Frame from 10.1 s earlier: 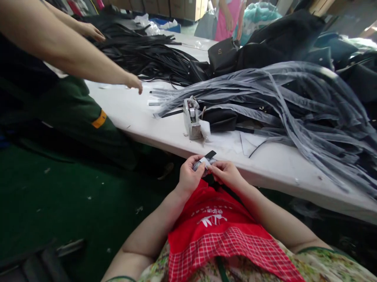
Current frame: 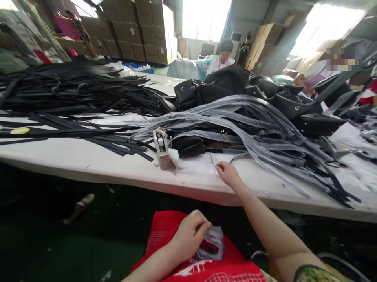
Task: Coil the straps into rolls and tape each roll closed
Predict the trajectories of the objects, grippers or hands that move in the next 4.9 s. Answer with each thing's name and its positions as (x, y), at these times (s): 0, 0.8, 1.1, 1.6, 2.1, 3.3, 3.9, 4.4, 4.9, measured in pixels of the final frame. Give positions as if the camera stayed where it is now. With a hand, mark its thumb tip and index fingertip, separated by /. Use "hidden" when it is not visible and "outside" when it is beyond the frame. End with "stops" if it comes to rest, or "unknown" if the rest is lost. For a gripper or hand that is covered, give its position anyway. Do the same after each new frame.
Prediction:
coiled black strap in translucent sleeve: (211, 244) (211, 250) (213, 245) (216, 242) (217, 242) (223, 247) (221, 247) (216, 240) (191, 230)
small white paper strip: (215, 165) (226, 160) (230, 206) (233, 220) (238, 249) (229, 238) (227, 236) (219, 235) (194, 221)
left hand: (210, 225)/(208, 236) (211, 231)/(215, 236) (216, 222)/(218, 230) (218, 219)/(221, 229) (218, 220)/(221, 227) (225, 244)/(225, 249) (228, 242)/(224, 247) (223, 242)/(215, 229) (198, 225)/(199, 215)
right hand: (215, 170)/(216, 172) (228, 161)/(227, 163) (230, 206)/(227, 209) (242, 248)/(229, 218) (237, 250)/(240, 253) (223, 230)/(224, 227) (222, 227)/(221, 225) (219, 232)/(220, 236) unknown

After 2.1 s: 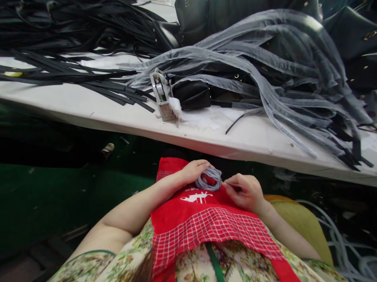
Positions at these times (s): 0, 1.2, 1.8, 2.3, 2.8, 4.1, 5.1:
coiled black strap in translucent sleeve: (209, 179) (213, 183) (211, 182) (208, 178) (186, 169) (166, 159) (177, 148)
small white paper strip: (226, 184) (219, 177) (218, 175) (210, 174) (189, 162) (163, 157) (176, 148)
left hand: (212, 164)/(215, 170) (216, 181)/(215, 184) (218, 180)/(214, 183) (214, 180)/(209, 171) (192, 165)/(195, 159) (169, 161)/(171, 152) (180, 148)/(180, 142)
right hand: (225, 185)/(227, 188) (216, 172)/(217, 170) (215, 170)/(215, 168) (212, 173)/(213, 176) unknown

